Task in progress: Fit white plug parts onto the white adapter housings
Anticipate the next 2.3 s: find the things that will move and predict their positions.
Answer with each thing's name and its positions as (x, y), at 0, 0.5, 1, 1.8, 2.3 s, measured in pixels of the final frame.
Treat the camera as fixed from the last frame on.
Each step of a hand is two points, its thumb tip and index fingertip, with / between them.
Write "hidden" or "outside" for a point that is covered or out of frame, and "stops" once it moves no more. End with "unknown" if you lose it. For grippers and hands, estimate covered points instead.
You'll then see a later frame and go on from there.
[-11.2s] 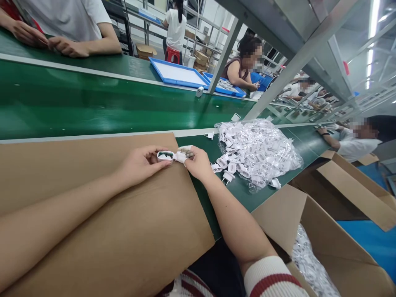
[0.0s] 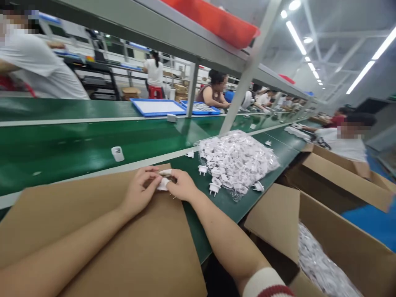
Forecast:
white adapter housing: (118, 153) (129, 164) (140, 173) (154, 187) (154, 188)
white two-pin plug part: (163, 184) (161, 181) (173, 169) (163, 179) (160, 183)
right hand: (163, 184)/(157, 175) (158, 183)/(159, 175) (170, 168)/(172, 164) (160, 179)/(161, 172) (165, 186)/(156, 184)

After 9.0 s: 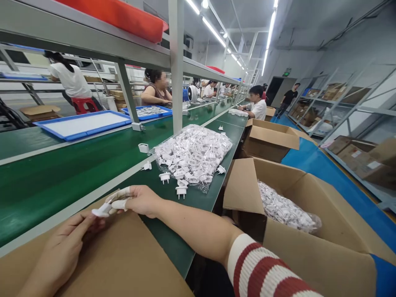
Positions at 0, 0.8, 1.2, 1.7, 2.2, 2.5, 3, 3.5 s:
white adapter housing: (144, 148) (144, 148) (127, 157) (114, 165) hidden hidden (67, 255) (68, 254)
white two-pin plug part: (101, 211) (117, 226) (113, 230) (114, 231) (115, 225) (124, 202) (111, 218) (113, 220)
right hand: (102, 210)/(108, 203) (116, 233)/(99, 226) (114, 237)/(99, 218) (115, 238)/(113, 234) (109, 233)/(104, 223) (114, 205)/(118, 194) (110, 218)/(99, 214) (122, 220)/(111, 227)

